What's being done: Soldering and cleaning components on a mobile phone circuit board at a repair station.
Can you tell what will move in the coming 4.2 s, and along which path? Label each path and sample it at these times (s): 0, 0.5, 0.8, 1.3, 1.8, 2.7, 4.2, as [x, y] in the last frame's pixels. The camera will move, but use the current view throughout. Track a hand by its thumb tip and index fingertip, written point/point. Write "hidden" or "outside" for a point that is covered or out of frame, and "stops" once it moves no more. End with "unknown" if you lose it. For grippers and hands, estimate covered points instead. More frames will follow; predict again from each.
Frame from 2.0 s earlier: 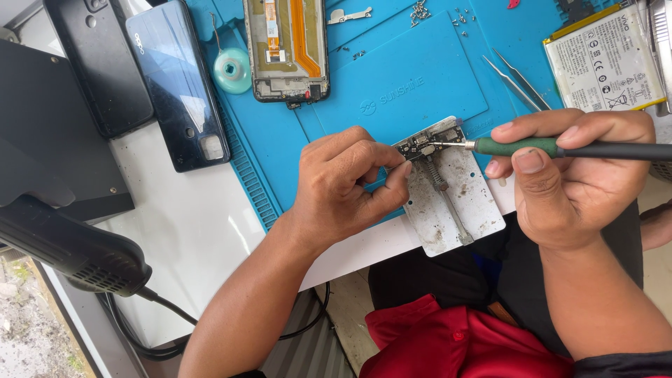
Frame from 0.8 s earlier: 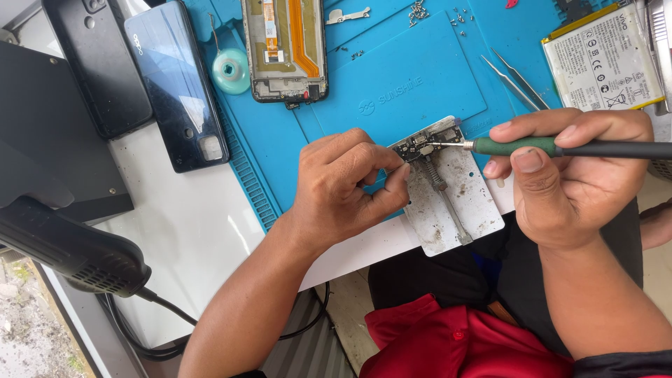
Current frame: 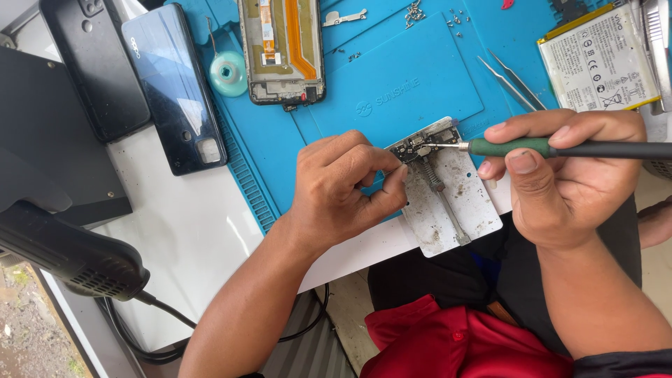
soldering iron with green grip: [541, 147] [539, 150] [538, 150] [539, 148] [539, 148] [543, 148] [566, 162]
right hand: [519, 152]/[567, 136] [513, 153]/[561, 139] [514, 152]/[563, 139] [514, 151]/[565, 137] [514, 151]/[563, 137] [524, 163]/[552, 147] [541, 162]/[577, 156]

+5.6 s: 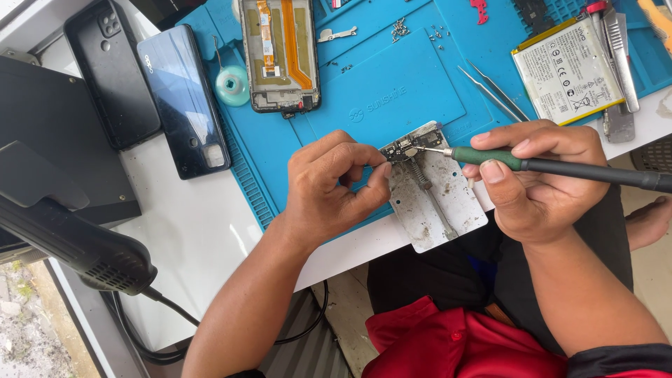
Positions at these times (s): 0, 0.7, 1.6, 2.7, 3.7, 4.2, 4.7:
soldering iron with green grip: [514, 162] [507, 167] [505, 171] [505, 176] [549, 157] [549, 158] [541, 158]
right hand: [492, 161]/[527, 147] [485, 167]/[514, 155] [483, 170]/[510, 160] [484, 174]/[510, 168] [531, 161]/[565, 142] [531, 159]/[567, 142] [522, 164]/[561, 146]

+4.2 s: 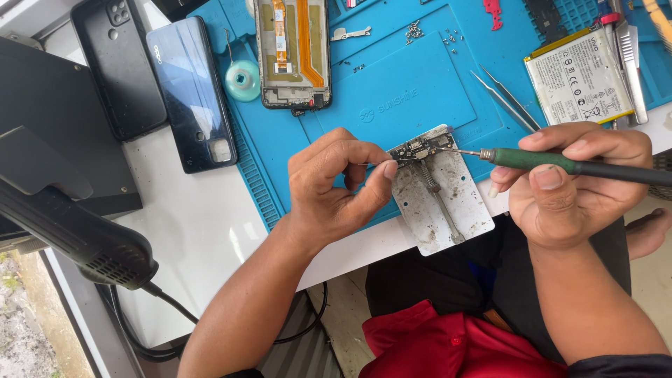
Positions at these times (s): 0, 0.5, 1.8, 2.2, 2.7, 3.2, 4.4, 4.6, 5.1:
soldering iron with green grip: [562, 165] [553, 165] [549, 165] [547, 165] [545, 165] [546, 165] [595, 162] [602, 158] [616, 179]
thin solder wire: [413, 159] [414, 159] [416, 159] [418, 160] [423, 162] [424, 161] [387, 157] [383, 150] [364, 141]
left hand: [391, 162]/[387, 168] [394, 163]/[389, 167] [396, 164]/[392, 168] [401, 168]/[397, 171] [406, 171]/[401, 174] [405, 170]/[401, 173] [384, 163]/[367, 162] [381, 160]/[360, 159] [363, 153]/[341, 149]
right hand: [543, 166]/[580, 150] [534, 170]/[573, 154] [529, 172]/[564, 153] [529, 171]/[565, 151] [524, 172]/[560, 152] [525, 171]/[561, 151] [570, 171]/[592, 158] [593, 187]/[571, 158] [645, 202]/[572, 161]

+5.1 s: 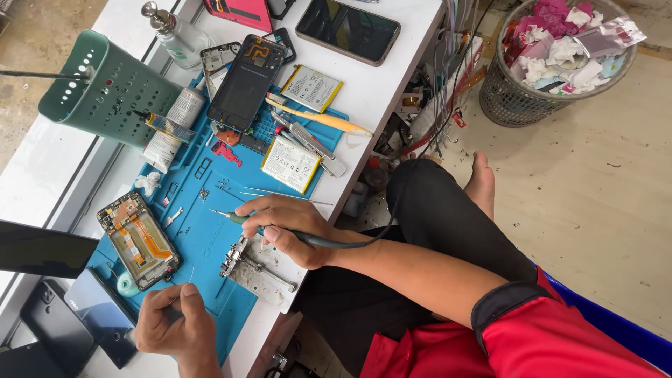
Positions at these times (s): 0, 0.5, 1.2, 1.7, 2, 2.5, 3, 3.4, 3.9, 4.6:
soldering iron with green grip: [262, 226] [278, 221] [269, 227] [263, 219] [258, 213] [255, 215] stops
thin solder wire: [192, 275] [188, 275] [184, 277] [175, 283] [170, 285] [162, 292] stops
left hand: [187, 285]/[185, 288] [181, 285]/[179, 288] [181, 290]/[179, 291] [172, 290]/[170, 296] [166, 292]/[165, 298] [159, 298]/[161, 307] stops
right hand: [270, 230]/[245, 230] [274, 222]/[256, 210] [274, 217]/[264, 205] [273, 216]/[266, 205] [266, 220]/[265, 211] [261, 226]/[262, 214] stops

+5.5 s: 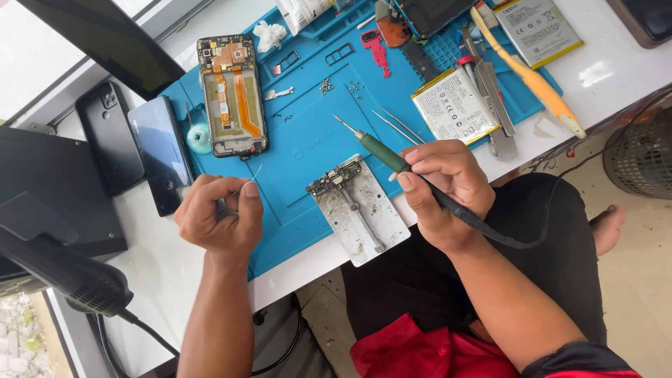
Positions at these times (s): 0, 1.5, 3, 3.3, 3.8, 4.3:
soldering iron with green grip: [402, 166] [407, 166] [397, 162] [389, 171] [417, 200] [473, 320]
thin solder wire: [257, 172] [276, 173] hidden hidden [300, 175] [300, 175]
left hand: [249, 179]/[247, 184] [269, 184]/[262, 186] [282, 173]/[281, 172] [279, 187]/[274, 191] [356, 269]/[338, 250] [468, 319]/[487, 311]
right hand: [405, 174]/[416, 173] [409, 175]/[418, 171] [406, 171]/[409, 167] [384, 179]/[397, 170] [408, 211]/[429, 208] [493, 356]/[506, 344]

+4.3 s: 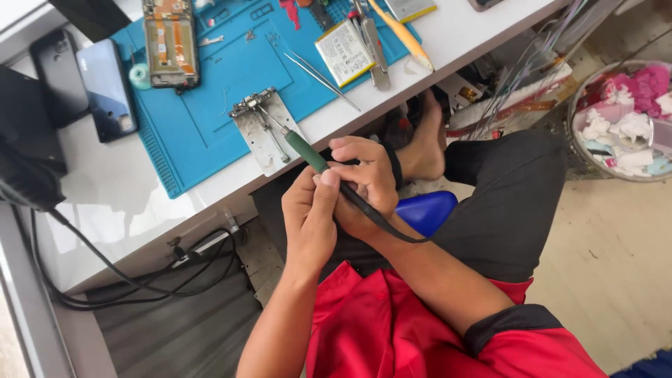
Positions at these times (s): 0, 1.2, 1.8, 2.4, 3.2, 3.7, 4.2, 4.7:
soldering iron with green grip: [320, 166] [313, 148] [349, 98] [385, 46] [329, 66] [334, 79] [332, 80] [318, 89]
crumpled white tissue: outside outside outside [221, 6] [249, 21] [255, 32] [251, 31] [250, 36]
left hand: [325, 176]/[345, 179] [319, 150]/[338, 154] [341, 100]/[355, 120] [196, 16]/[210, 15] [239, 28]/[250, 20] [249, 48]/[260, 25] [244, 44]/[259, 31] [247, 42]/[249, 44]
right hand: [320, 173]/[334, 170] [372, 192]/[372, 179] [379, 133]/[376, 104] [395, 79]/[396, 60] [335, 83]/[340, 69] [343, 94]/[347, 79] [339, 94]/[346, 82] [325, 103]/[331, 94]

